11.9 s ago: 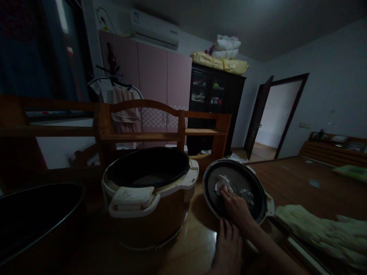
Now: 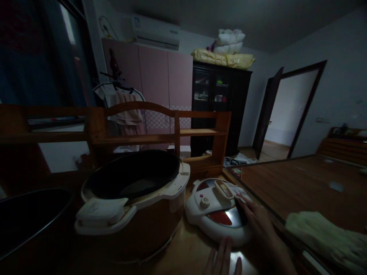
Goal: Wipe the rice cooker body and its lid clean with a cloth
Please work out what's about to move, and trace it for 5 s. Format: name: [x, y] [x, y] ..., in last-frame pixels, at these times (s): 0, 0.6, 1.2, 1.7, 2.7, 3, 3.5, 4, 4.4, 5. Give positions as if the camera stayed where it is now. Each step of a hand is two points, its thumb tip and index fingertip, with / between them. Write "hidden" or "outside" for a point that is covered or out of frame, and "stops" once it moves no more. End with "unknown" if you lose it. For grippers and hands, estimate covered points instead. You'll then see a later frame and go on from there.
small white wiping cloth: [241, 196] [233, 214] [231, 214] [231, 213] [230, 214] [232, 216] [228, 209] [233, 215] [232, 208] [239, 218]
right hand: [240, 201]/[236, 195] [238, 232]/[231, 217] [236, 237]/[229, 218] [244, 238]/[234, 215] [237, 239]/[231, 220] [243, 243]/[236, 224] [234, 230]/[230, 213] [244, 241]/[237, 223] [234, 229]/[232, 213] [247, 249]/[240, 226]

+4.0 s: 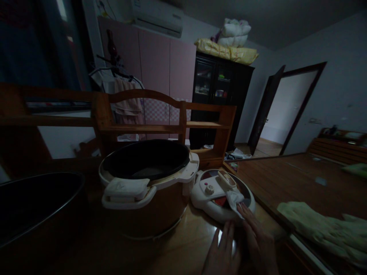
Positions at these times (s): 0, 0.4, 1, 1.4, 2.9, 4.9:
small white wiping cloth: [235, 201] [235, 194] [241, 203] [234, 196] [240, 196] [217, 208]
right hand: [246, 222]/[239, 208] [237, 212]/[234, 199] [248, 228]/[242, 210] [240, 219]/[236, 203] [246, 215]/[242, 200] [231, 236]/[222, 215]

